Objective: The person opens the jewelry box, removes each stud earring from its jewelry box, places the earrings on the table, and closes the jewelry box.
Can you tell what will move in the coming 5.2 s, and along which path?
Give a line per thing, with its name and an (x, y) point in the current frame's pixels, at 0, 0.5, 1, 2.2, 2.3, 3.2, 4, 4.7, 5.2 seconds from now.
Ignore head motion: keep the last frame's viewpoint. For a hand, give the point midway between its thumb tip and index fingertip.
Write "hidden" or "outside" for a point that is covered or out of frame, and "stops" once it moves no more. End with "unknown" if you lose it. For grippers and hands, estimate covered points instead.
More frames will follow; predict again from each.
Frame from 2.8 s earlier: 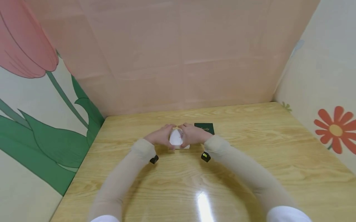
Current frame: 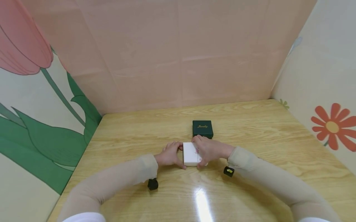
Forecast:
white box lid with pink print: (195, 153) (195, 153) (195, 153) (195, 153) (195, 153) (199, 141) (228, 124) (230, 130) (231, 130)
right hand: (201, 155) (201, 155) (194, 155) (194, 157) (194, 157) (198, 146) (228, 123) (230, 128) (231, 129)

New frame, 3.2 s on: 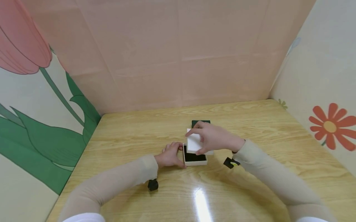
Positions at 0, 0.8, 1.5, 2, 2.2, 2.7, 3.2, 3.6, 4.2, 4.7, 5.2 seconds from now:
white box lid with pink print: (199, 141) (228, 124) (230, 130) stops
right hand: (198, 146) (227, 122) (230, 128) (230, 129) (230, 127) (219, 120) (204, 130) (203, 142) (205, 150) stops

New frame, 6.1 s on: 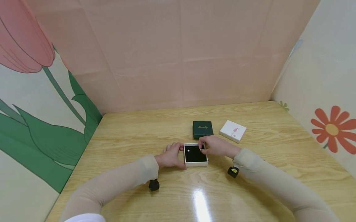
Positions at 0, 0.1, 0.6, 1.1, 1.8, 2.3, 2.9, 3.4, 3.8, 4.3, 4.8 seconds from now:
pearl stud earring: (201, 150) (201, 150) (201, 149) (208, 140) (221, 146) (223, 147) (222, 147) (222, 146) (222, 146) hidden hidden
right hand: (207, 151) (207, 150) (208, 150) (215, 141) (229, 146) (230, 147) (230, 147) (227, 143) (212, 142) (196, 143) (194, 150)

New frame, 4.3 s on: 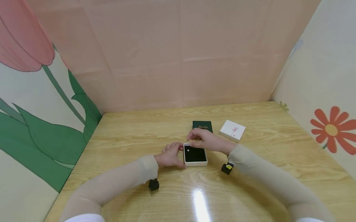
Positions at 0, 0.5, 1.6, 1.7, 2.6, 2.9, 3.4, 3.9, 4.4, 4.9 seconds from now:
pearl stud earring: (188, 150) (188, 150) (188, 151) (188, 151) (188, 150) (188, 149) (189, 149) (189, 149) (191, 143) (215, 136)
right hand: (195, 143) (194, 150) (195, 151) (195, 151) (195, 150) (195, 150) (195, 150) (195, 149) (198, 144) (222, 137)

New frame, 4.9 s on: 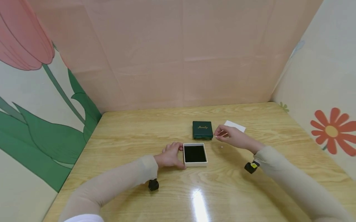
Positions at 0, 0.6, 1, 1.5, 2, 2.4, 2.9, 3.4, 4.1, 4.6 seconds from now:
pearl stud earring: (215, 136) (221, 145) (220, 147) stops
right hand: (222, 137) (229, 146) (228, 148) (228, 149) (227, 149) (226, 149) (226, 148) (228, 143) (235, 125) (234, 128)

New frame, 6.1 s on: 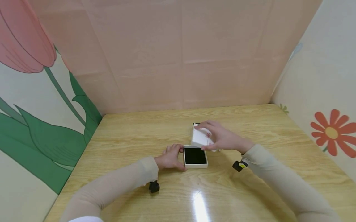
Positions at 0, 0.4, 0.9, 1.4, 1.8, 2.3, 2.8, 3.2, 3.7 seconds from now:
white box lid with pink print: (205, 137) (197, 147) (195, 153) stops
right hand: (205, 139) (198, 150) (196, 157) (196, 158) stops

